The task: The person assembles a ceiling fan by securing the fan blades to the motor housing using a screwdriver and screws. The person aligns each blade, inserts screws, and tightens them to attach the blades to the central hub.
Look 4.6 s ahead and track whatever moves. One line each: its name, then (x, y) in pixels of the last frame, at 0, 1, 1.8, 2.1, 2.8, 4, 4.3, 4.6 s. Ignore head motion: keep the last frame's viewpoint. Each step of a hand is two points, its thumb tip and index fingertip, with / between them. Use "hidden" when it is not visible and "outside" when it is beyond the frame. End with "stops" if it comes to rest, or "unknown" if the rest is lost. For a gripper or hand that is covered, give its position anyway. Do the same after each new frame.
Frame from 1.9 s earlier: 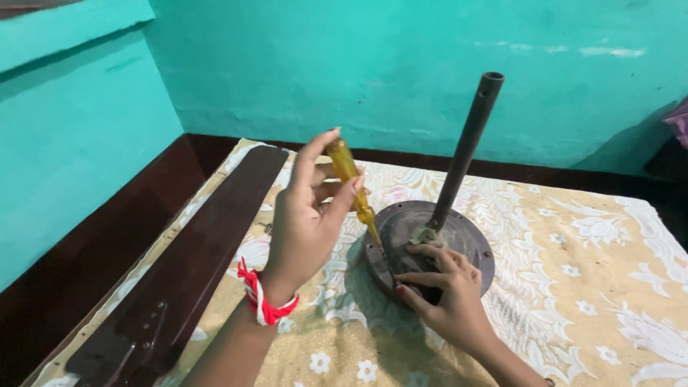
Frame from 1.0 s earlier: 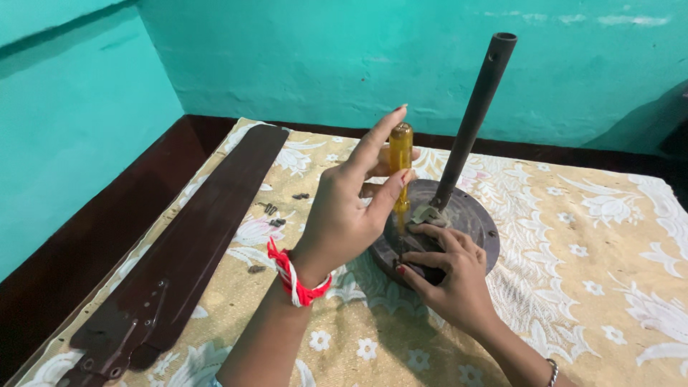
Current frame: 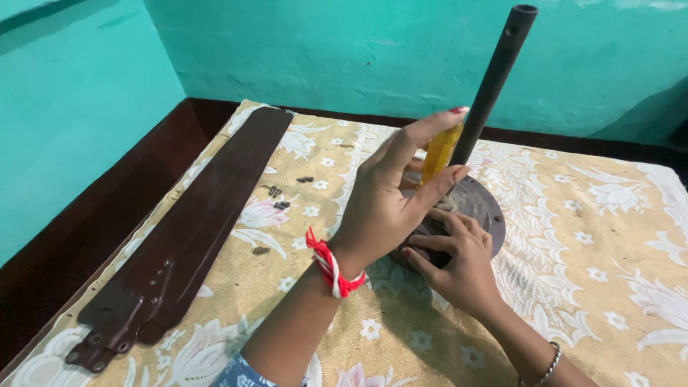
yellow-handled screwdriver: (430, 177) (437, 194) (427, 188) (451, 158) (429, 192) (440, 194) (436, 196) (431, 203)
left hand: (459, 175)/(451, 125) (490, 139)/(467, 118) (455, 125)/(449, 108) (492, 149)/(483, 112) (466, 134)/(454, 107) (481, 144)/(484, 119) (476, 143)/(475, 117) (471, 141)/(472, 115)

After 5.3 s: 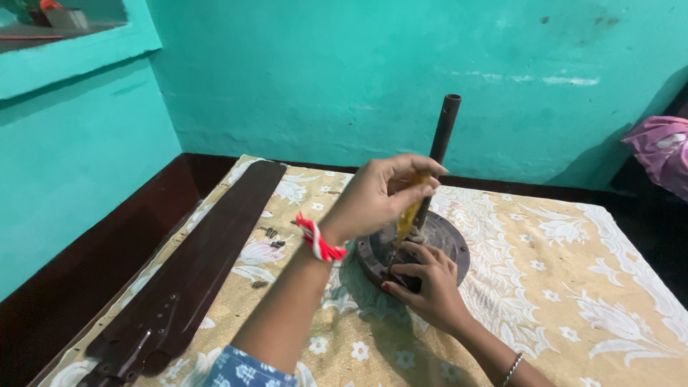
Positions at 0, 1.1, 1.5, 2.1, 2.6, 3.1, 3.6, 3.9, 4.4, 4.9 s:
yellow-handled screwdriver: (406, 221) hidden hidden (396, 232) (394, 230) (392, 228) (393, 234) (395, 237) (396, 243) (385, 195)
left hand: (430, 188)/(440, 172) (476, 199)/(464, 221) (403, 181)/(411, 215) (421, 168)/(399, 203) (398, 166)/(399, 205) (418, 169)/(400, 202) (374, 165)/(387, 194) (381, 155)/(388, 190) (429, 169)/(413, 207) (395, 175)/(403, 210)
right hand: (387, 289)/(391, 270) (386, 292)/(390, 274) (389, 292)/(394, 263) (381, 289)/(389, 274) (389, 291)/(391, 273) (385, 293)/(387, 273) (392, 293)/(393, 276) (385, 292)/(389, 274) (383, 292)/(389, 276) (393, 303)/(393, 278)

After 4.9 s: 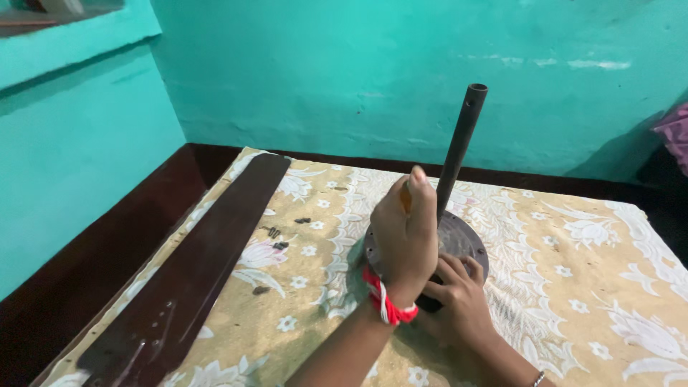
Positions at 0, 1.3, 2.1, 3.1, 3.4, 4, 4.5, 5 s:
yellow-handled screwdriver: (405, 200) hidden hidden (330, 265) (332, 277) (288, 275) stops
round fan motor housing with downrod: (435, 249) (435, 249) (435, 249) (425, 245) (429, 250) (419, 249) (430, 246) (437, 247)
left hand: (418, 178)/(426, 217) (414, 166)/(430, 198) (436, 162)/(429, 198) (345, 218)/(344, 225) (347, 243)/(339, 238) (357, 236)/(353, 258) (375, 234)/(374, 256) (379, 235)/(376, 254)
right hand: (410, 311)/(411, 285) (408, 300)/(413, 284) (397, 285)/(404, 278) (472, 279)/(485, 265) (477, 282)/(470, 284) (474, 273)/(463, 277) (487, 257)/(476, 258) (492, 253)/(480, 263)

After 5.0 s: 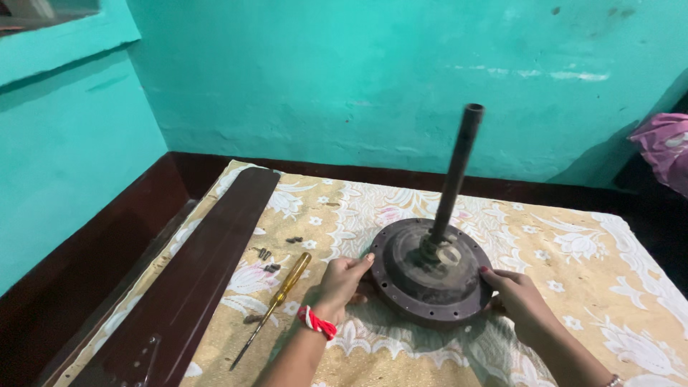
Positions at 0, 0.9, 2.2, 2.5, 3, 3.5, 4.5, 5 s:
yellow-handled screwdriver: (277, 300) hidden (292, 275) (302, 253) (319, 247) (318, 246) (339, 231) (363, 224)
left hand: (371, 255)/(368, 275) (309, 261)/(304, 261) (293, 293)/(288, 281) (301, 266)/(295, 259) (327, 253)/(317, 245) (326, 250)/(319, 240) (353, 222)/(343, 208) (379, 232)/(375, 211)
right hand: (486, 270)/(474, 279) (414, 284)/(414, 270) (357, 281)/(360, 270) (404, 296)/(398, 282) (403, 301)/(396, 286) (402, 305)/(399, 299) (400, 305)/(402, 291) (418, 274)/(410, 250)

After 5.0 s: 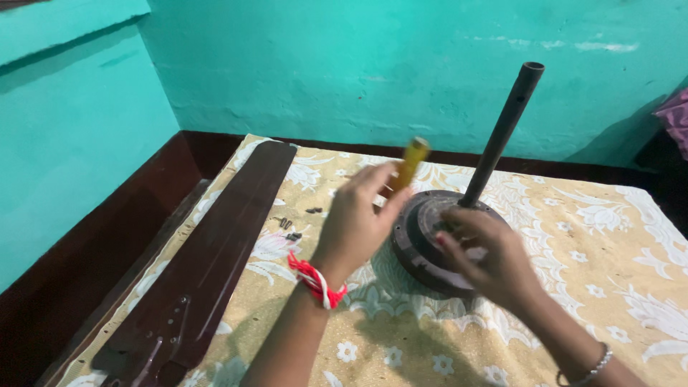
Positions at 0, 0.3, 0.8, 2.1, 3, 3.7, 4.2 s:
yellow-handled screwdriver: (400, 183) (468, 223) (475, 206) (461, 212) (461, 214) (457, 211) (458, 217)
left hand: (411, 195)/(406, 174) (456, 236)/(464, 217) (442, 236)/(440, 221) (443, 257)/(437, 250) (442, 258)/(437, 255) (439, 261)/(436, 256) (435, 266)/(435, 256)
right hand: (445, 240)/(437, 217) (467, 207)/(465, 190) (500, 179)/(491, 175) (456, 211)/(465, 191) (463, 213)/(463, 195) (464, 218)/(448, 199) (452, 216)/(475, 197)

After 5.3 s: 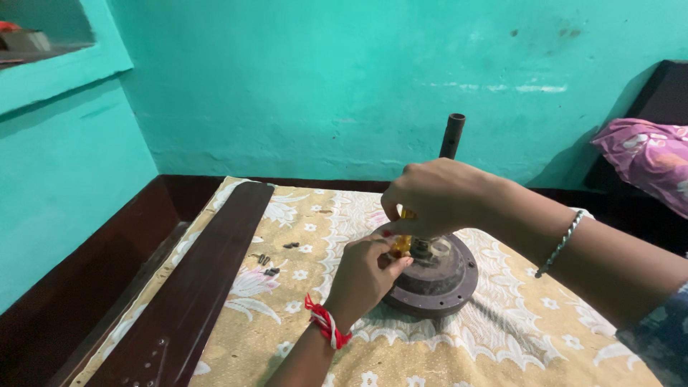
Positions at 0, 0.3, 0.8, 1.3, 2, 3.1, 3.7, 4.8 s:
yellow-handled screwdriver: (402, 244) (401, 241) (406, 242) (406, 239) (407, 242) (411, 251) (411, 256) (405, 268)
left hand: (409, 260)/(399, 251) (406, 260)/(399, 255) (413, 258)/(401, 255) (411, 257)/(404, 234) (409, 261)/(404, 246) (412, 277)/(412, 261) (369, 260)/(371, 260) (366, 260)/(363, 257)
right hand: (404, 232)/(409, 221) (396, 224)/(419, 217) (396, 224)/(424, 215) (399, 223)/(422, 211) (404, 235)/(402, 212) (417, 242)/(420, 228) (427, 247)/(446, 244) (429, 243)/(448, 235)

